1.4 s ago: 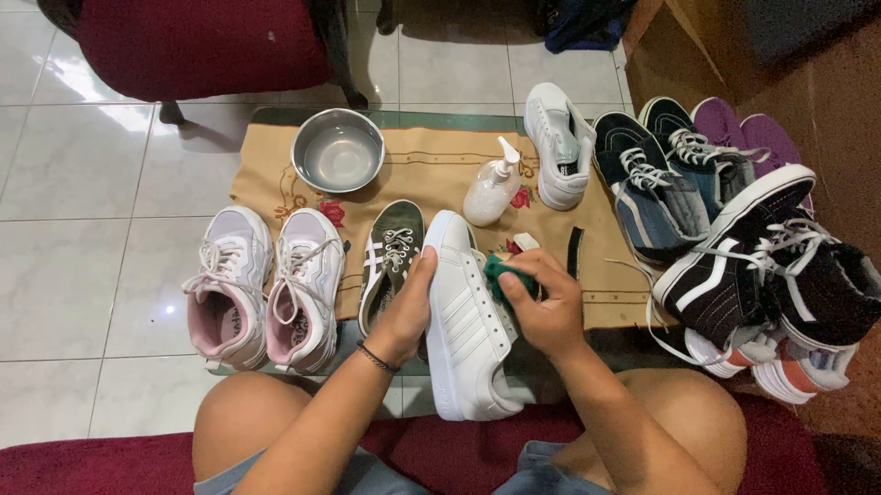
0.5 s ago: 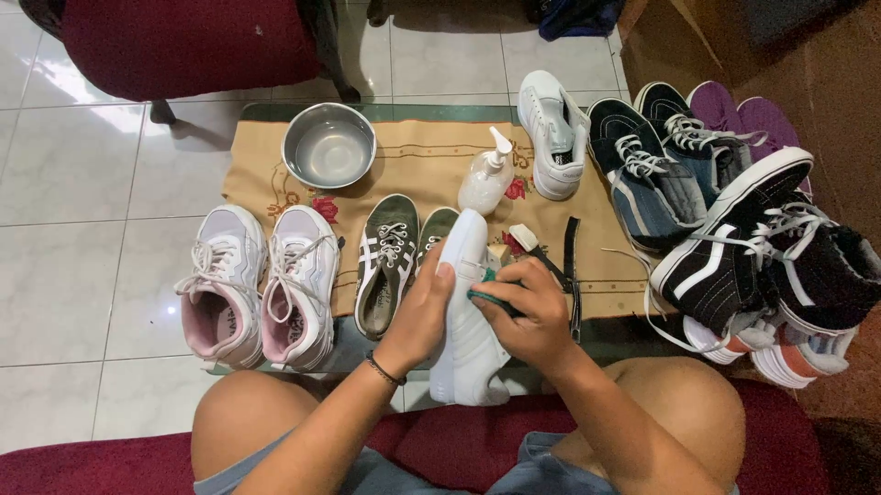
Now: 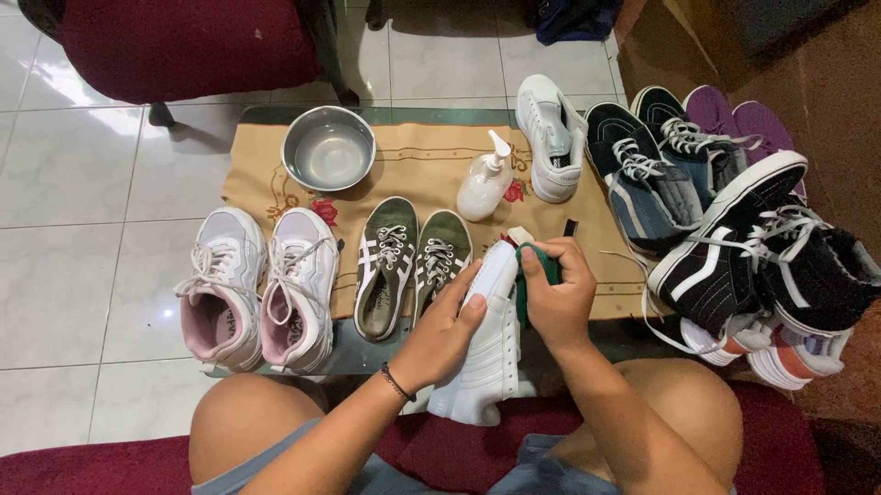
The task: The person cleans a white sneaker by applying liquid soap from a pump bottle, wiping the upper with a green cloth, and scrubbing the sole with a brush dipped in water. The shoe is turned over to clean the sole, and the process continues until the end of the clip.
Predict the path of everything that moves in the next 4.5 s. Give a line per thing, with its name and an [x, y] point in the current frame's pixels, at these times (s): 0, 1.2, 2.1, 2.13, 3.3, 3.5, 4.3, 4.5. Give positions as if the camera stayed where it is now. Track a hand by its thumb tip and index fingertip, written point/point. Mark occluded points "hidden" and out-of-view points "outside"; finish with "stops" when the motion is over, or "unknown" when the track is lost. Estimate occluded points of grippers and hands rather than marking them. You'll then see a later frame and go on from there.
white laceless sneaker: [485, 337] [467, 338] [477, 343] [479, 343] [482, 343] [474, 344] [478, 348] [473, 352]
green cloth: [534, 272] [493, 287] [519, 275] [521, 275] [520, 278] [507, 290] [528, 280] [500, 290]
left hand: [482, 290]/[480, 257] [452, 278]/[456, 252] [467, 287]/[472, 253] [467, 287]/[472, 253] [473, 291]/[476, 254] [470, 297]/[468, 256] [486, 311]/[478, 271] [479, 304]/[472, 266]
right hand: [529, 246]/[531, 248] [472, 291]/[470, 285] [505, 259]/[506, 260] [503, 261]/[504, 262] [500, 265]/[503, 269] [485, 286]/[487, 286] [504, 261]/[505, 268] [480, 288]/[482, 286]

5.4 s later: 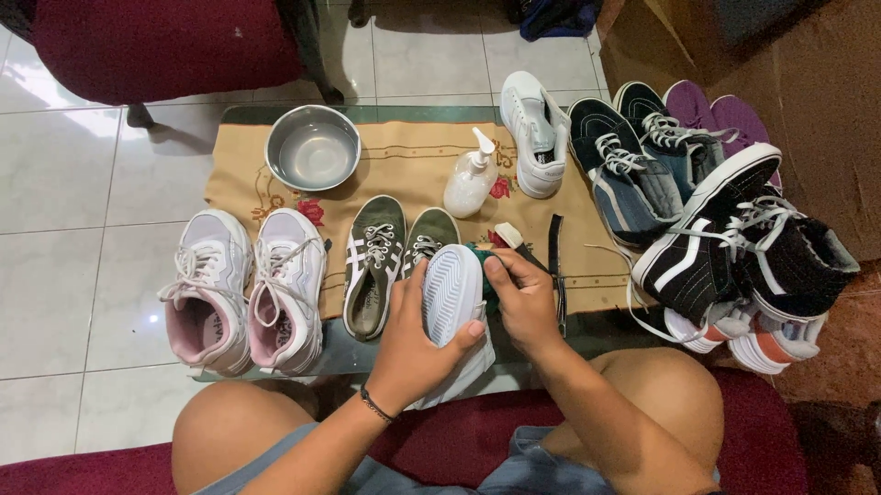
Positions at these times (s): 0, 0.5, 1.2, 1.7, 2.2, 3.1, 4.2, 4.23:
white laceless sneaker: [456, 319] [451, 317] [370, 280] [421, 278] [425, 275] [362, 252] [102, 220] [98, 220]
green cloth: [489, 271] [482, 282] [621, 230] [592, 254] stops
wooden block brush with black bristles: [492, 253] [492, 253] [492, 253] [492, 253] [492, 253] [492, 253] [339, 232] [318, 221]
left hand: [483, 324]/[421, 258] [467, 323]/[413, 254] [255, 252]/[298, 210] [300, 243]/[356, 214] [418, 332]/[364, 229] [369, 277]/[316, 239] [75, 240]/[21, 262] [73, 242]/[11, 261]
right hand: [490, 258]/[476, 260] [486, 264]/[483, 284] [677, 185]/[673, 187] [460, 333]/[537, 237] [554, 242]/[495, 237] [490, 298]/[510, 246] [362, 256]/[382, 210] [350, 242]/[370, 201]

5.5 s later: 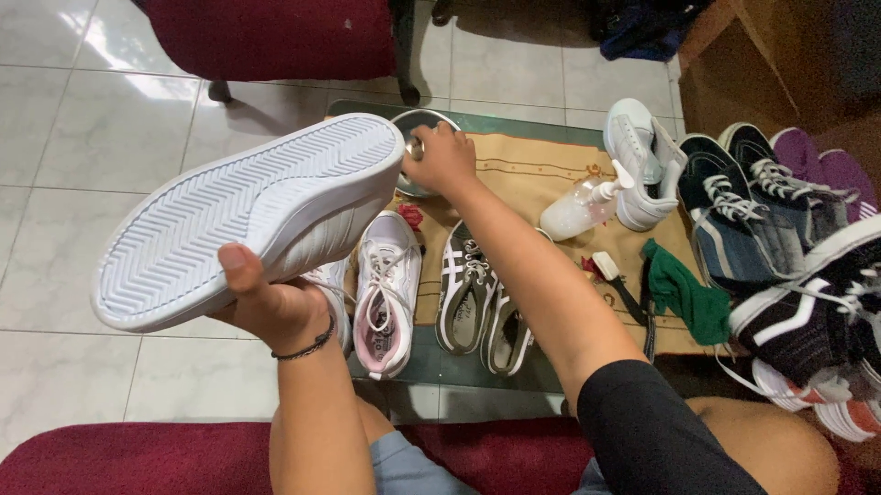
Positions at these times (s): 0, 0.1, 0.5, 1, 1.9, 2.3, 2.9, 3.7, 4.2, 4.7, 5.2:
white laceless sneaker: [255, 217] [254, 217] [255, 215] [271, 212] [322, 209] [526, 290] [591, 324] [590, 335] [590, 337] [597, 348] [591, 335]
wooden block brush with black bristles: [417, 144] [420, 133] [424, 135] [435, 140] [560, 250] [657, 282] [613, 308] [632, 321] [624, 317] [622, 315] [627, 304]
left hand: [213, 253]/[151, 234] [206, 248]/[156, 225] [211, 251]/[159, 232] [228, 244]/[180, 223] [359, 245]/[297, 228] [544, 351]/[494, 283] [600, 358]/[552, 275] [611, 375]/[567, 310] [611, 380]/[567, 313] [619, 400]/[575, 315] [619, 383]/[569, 291]
right hand: [404, 156]/[414, 136] [401, 141]/[411, 125] [400, 142]/[423, 126] [420, 149]/[441, 128] [593, 224]/[547, 226] [686, 274]/[657, 254] [606, 297]/[608, 287] [612, 330]/[613, 285] [605, 324]/[602, 280] [605, 328]/[602, 283] [623, 299]/[607, 275]

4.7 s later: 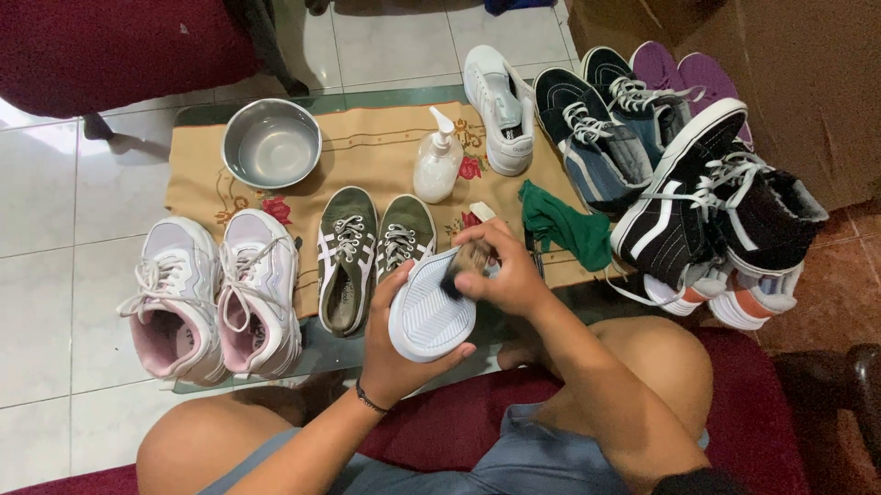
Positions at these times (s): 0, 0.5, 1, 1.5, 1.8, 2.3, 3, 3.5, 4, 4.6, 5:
white laceless sneaker: [435, 304] [429, 293] [421, 281] [429, 287] [422, 290] [434, 292] [421, 290] [429, 289] [432, 291] [420, 302] [414, 320]
wooden block brush with black bristles: [468, 267] [463, 254] [445, 254] [461, 258] [448, 282] [459, 244] [451, 289] [454, 271] [454, 252] [451, 265] [426, 302]
left hand: [469, 350]/[403, 277] [463, 334]/[401, 254] [454, 316]/[397, 245] [464, 327]/[409, 247] [463, 329]/[408, 249] [469, 332]/[414, 252] [467, 333]/[408, 249] [471, 333]/[410, 249] [472, 333]/[411, 249] [454, 346]/[396, 260] [444, 362]/[385, 284]
right hand: [452, 283]/[457, 239] [458, 250]/[452, 231] [438, 241]/[435, 234] [453, 248]/[459, 241] [441, 285]/[439, 256] [450, 239]/[457, 229] [438, 305]/[439, 260] [439, 274]/[443, 241] [438, 248]/[449, 232] [430, 270]/[443, 242] [397, 314]/[417, 276]

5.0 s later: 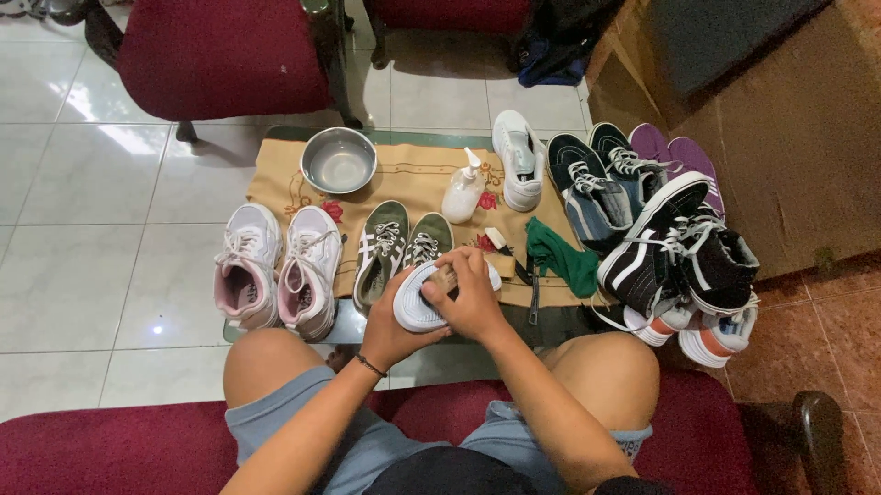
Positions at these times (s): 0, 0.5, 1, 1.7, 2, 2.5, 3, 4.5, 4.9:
white laceless sneaker: [431, 296] [432, 297] [446, 289] [436, 294] [442, 296] [455, 295] [449, 299] stops
wooden block brush with black bristles: [442, 283] [463, 277] [484, 268] [462, 283] [479, 274] [495, 277] [476, 285] [484, 273] [482, 274]
left hand: [449, 331]/[413, 266] [448, 336]/[410, 271] [462, 328]/[426, 261] [463, 334]/[424, 267] [460, 334]/[424, 268] [470, 337]/[431, 270] [469, 337]/[429, 272] [463, 344]/[428, 280] [463, 345]/[428, 281]
right hand: [420, 285]/[437, 265] [444, 275]/[462, 269] [472, 258]/[487, 257] [444, 277]/[457, 269] [463, 270]/[479, 263] [482, 274]/[497, 269] [459, 283]/[471, 271] [471, 271]/[484, 263] [468, 276]/[478, 268]

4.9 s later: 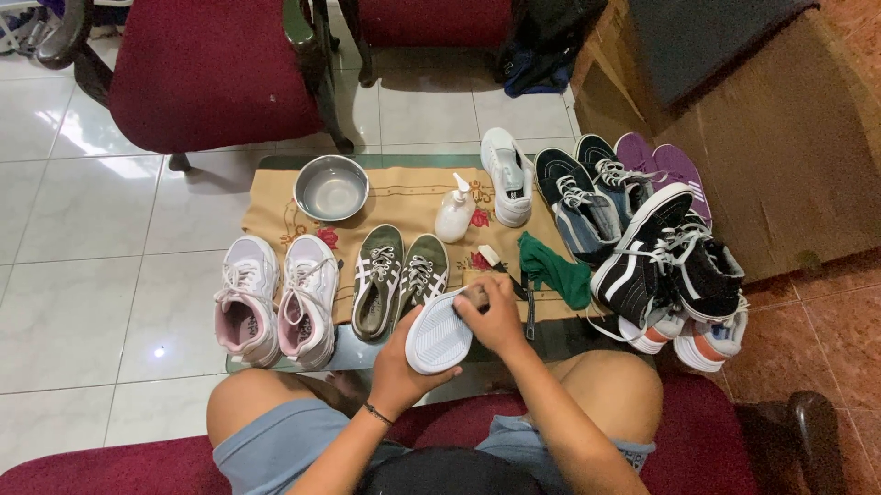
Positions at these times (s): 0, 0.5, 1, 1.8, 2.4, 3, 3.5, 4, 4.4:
white laceless sneaker: [442, 330] [433, 329] [440, 335] [424, 316] [434, 327] [465, 328] [462, 317] stops
wooden block brush with black bristles: [474, 297] [459, 293] [467, 301] [508, 291] [504, 301] [523, 305] [457, 328] [453, 328] [518, 303]
left hand: [457, 371]/[421, 308] [452, 366]/[417, 305] [454, 376]/[419, 312] [419, 358]/[380, 301] [418, 373]/[395, 309] [451, 372]/[422, 313] [443, 363]/[417, 305] stops
right hand: [459, 301]/[469, 291] [441, 303]/[451, 287] [450, 310]/[463, 289] [490, 287]/[507, 278] [480, 299]/[500, 285] [500, 302]/[526, 286] [436, 345]/[454, 312] [435, 334]/[455, 311] [501, 307]/[526, 293]

